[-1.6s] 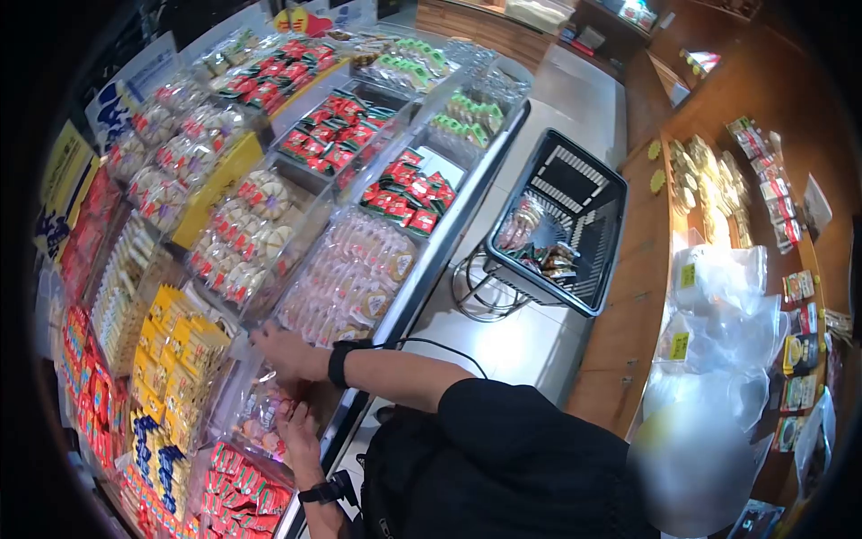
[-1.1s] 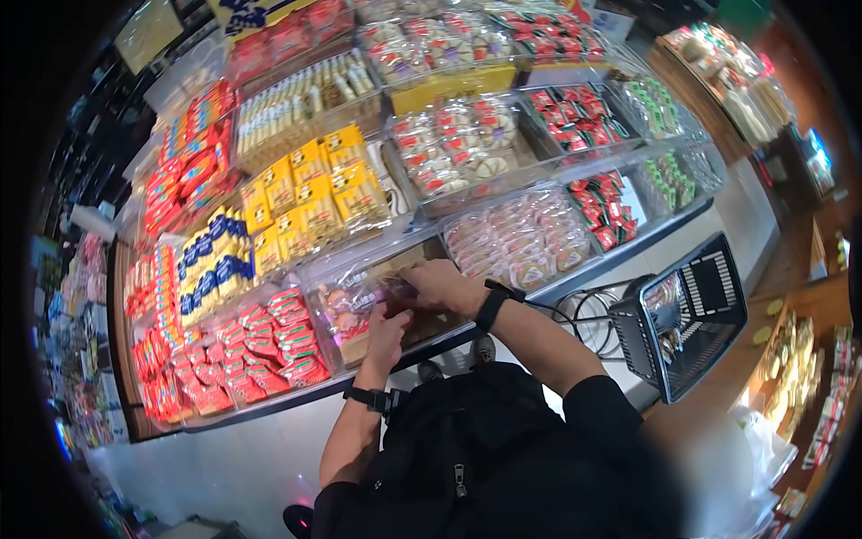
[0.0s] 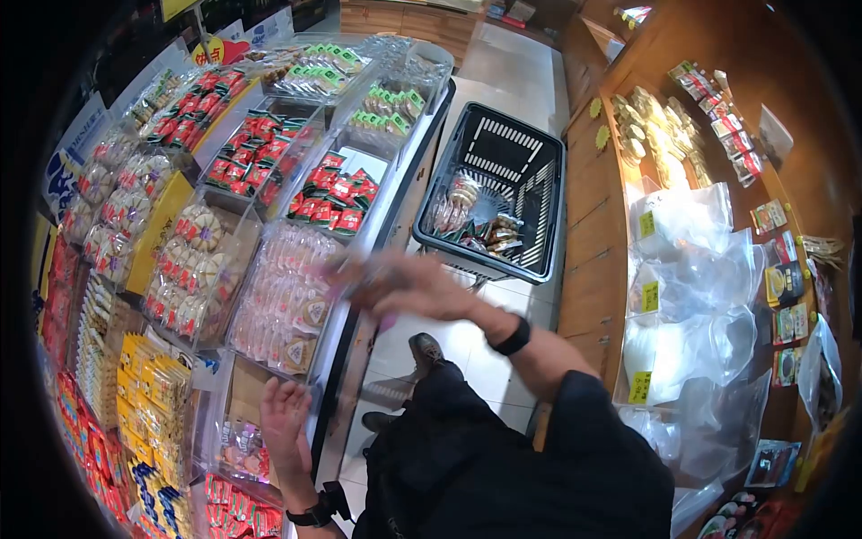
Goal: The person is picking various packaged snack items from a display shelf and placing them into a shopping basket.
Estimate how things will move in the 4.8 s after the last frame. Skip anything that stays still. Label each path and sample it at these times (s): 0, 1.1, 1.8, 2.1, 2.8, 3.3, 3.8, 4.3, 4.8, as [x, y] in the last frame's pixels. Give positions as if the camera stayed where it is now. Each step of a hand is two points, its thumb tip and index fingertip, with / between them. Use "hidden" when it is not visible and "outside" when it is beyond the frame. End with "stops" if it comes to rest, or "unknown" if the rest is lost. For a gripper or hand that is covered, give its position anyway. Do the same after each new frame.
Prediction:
bunch of clear and purple pastry packets: [358, 279] [485, 212] [488, 216] [488, 215] [481, 209] stops
left hand: [295, 414]/[274, 380] [414, 385]/[404, 377] [448, 379]/[449, 369] [451, 394]/[453, 385] [456, 374]/[459, 372] [454, 368]/[458, 368] stops
right hand: [385, 310]/[362, 265] [489, 212]/[484, 204] [493, 214]/[486, 214] [495, 210]/[487, 210] [473, 179]/[475, 177] [463, 180]/[465, 179] [452, 194]/[457, 180] [455, 189]/[463, 186] [450, 194]/[457, 181]

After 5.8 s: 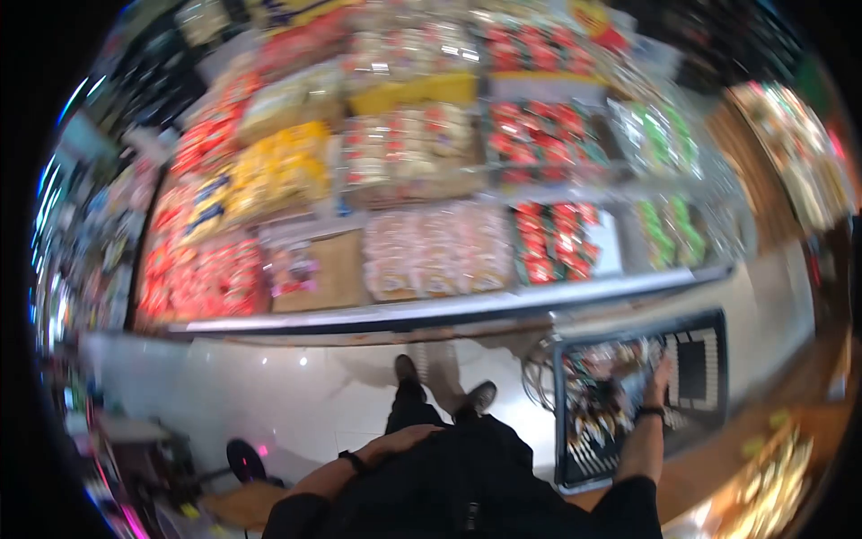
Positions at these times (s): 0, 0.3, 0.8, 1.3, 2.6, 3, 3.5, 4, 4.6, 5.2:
bunch of red snack packets with green stripes: [242, 290] [242, 290] [242, 290] [242, 290] [242, 290] [242, 290] [236, 294] [239, 294] [237, 293] [226, 279]
left hand: [430, 430]/[445, 430] [434, 434]/[446, 431] [417, 437]/[427, 432] [344, 420]/[353, 413] [214, 338]/[204, 326] [211, 312]/[200, 284] [233, 315]/[221, 277] [233, 310]/[223, 274] [228, 310]/[223, 273] [229, 317]/[226, 278]
right hand: [662, 354]/[658, 352] [649, 359]/[653, 349] [655, 359]/[659, 347] [677, 345]/[688, 328] [259, 338]/[261, 327] [228, 309]/[225, 269] [234, 306]/[225, 275] [236, 311]/[231, 281] [235, 314]/[231, 282] [211, 298]/[224, 269]

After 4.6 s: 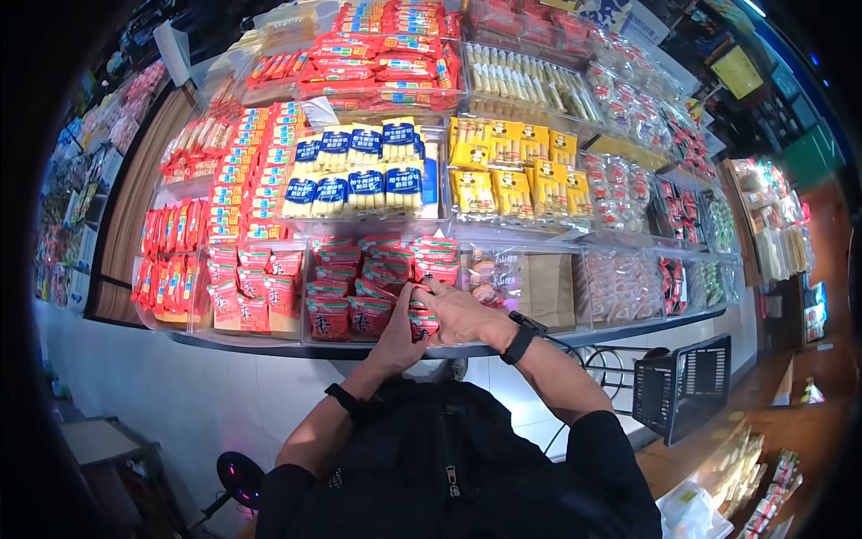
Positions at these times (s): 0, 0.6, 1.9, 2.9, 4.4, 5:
bunch of red snack packets with green stripes: [423, 311] [479, 302] [703, 379] [684, 355] [692, 358] [678, 359]
left hand: [426, 339]/[410, 282] [434, 349]/[422, 290] [616, 354]/[586, 342] [587, 376]/[570, 364] [578, 393]/[555, 380] [584, 395]/[560, 383]
right hand: [433, 342]/[418, 295] [491, 335]/[489, 289] [703, 379]/[714, 378] [683, 361]/[699, 351] [691, 359]/[694, 359] [688, 364]/[690, 359]

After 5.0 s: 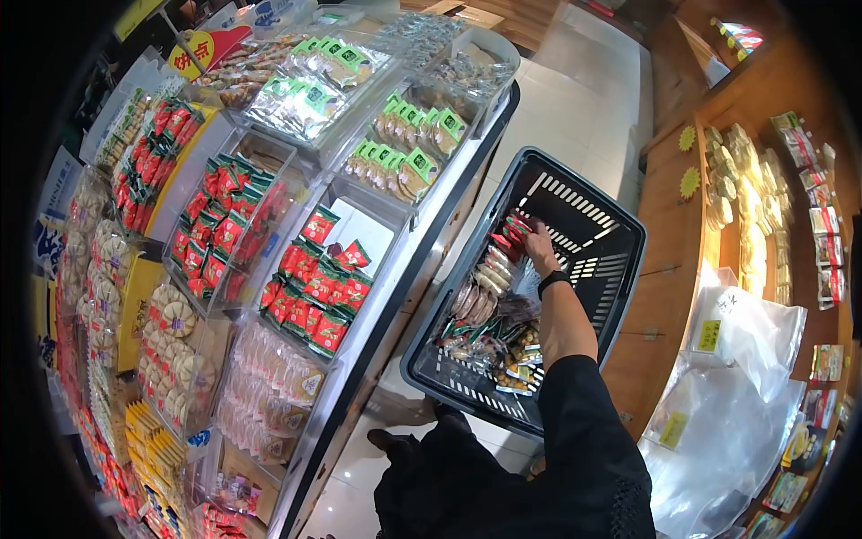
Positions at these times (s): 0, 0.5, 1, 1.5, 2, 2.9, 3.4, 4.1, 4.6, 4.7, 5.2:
left hand: [330, 537]/[308, 537] [326, 531]/[307, 529] [337, 534]/[318, 535] outside/[274, 537] outside [182, 535]/[175, 533] [176, 530]/[168, 524] outside/[167, 531] [174, 535]/[166, 522] outside/[166, 526] outside/[166, 535]
right hand: [526, 234]/[527, 219] [518, 235]/[517, 215] [550, 209]/[557, 197] [497, 310]/[496, 270] outside/[243, 533] [172, 531]/[167, 516] [168, 517]/[167, 509] [170, 514]/[169, 504] [165, 523]/[170, 503] [167, 528]/[169, 512] [162, 523]/[165, 516]

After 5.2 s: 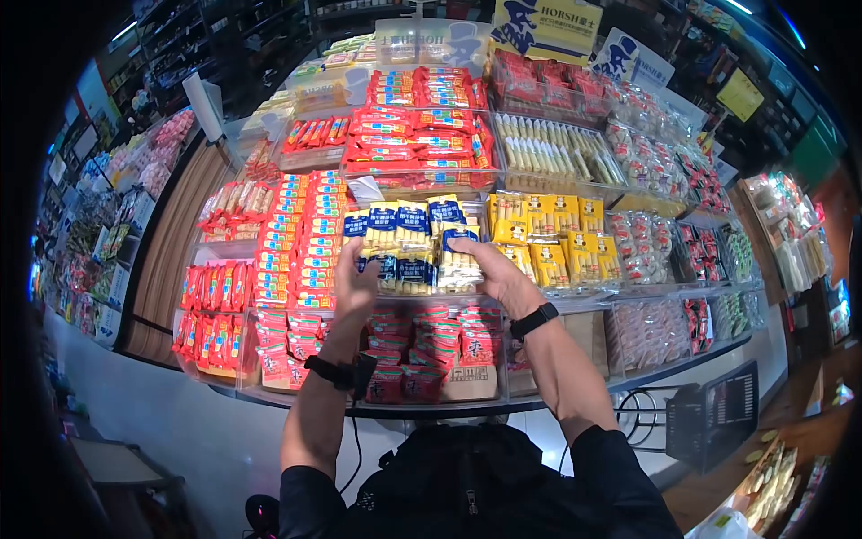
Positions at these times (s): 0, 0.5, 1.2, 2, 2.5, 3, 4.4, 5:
stack of blue and yellow snack packets: [459, 256] [469, 259] [497, 335] [531, 347] [583, 393] [643, 443] [696, 421] [739, 414]
blue and yellow snack packet: [361, 268] [361, 268] [356, 268] [335, 251] [557, 387] [647, 437] hidden hidden
left hand: [378, 262]/[364, 239] [355, 277]/[342, 247] [354, 284]/[362, 242] [322, 243]/[319, 210] [555, 375]/[562, 349] [640, 426]/[645, 413] [714, 395]/[708, 393] [715, 396]/[704, 390]
right hand: [450, 243]/[442, 245] [471, 245]/[455, 244] [533, 331]/[501, 318] [572, 353]/[538, 331] [622, 405]/[595, 381] [683, 456]/[671, 438] [723, 420]/[712, 409] [746, 409]/[741, 409]

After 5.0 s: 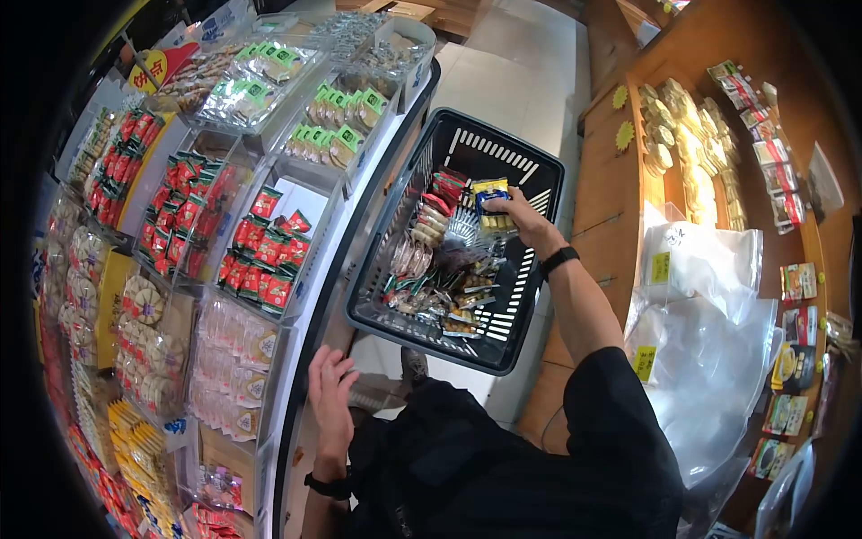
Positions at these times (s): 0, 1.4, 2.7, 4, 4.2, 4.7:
stack of blue and yellow snack packets: [493, 203] [463, 223] [466, 228] [471, 227] [471, 227] hidden
left hand: [327, 366]/[326, 346] [311, 408]/[314, 399] [330, 443]/[337, 440] [397, 459]/[409, 450] [394, 465]/[405, 456] [375, 525]/[382, 514]
right hand: [484, 205]/[487, 196] [461, 245]/[470, 205] [465, 217]/[474, 213] [474, 166]/[479, 164] [482, 138]/[478, 133] [257, 486]/[237, 465]

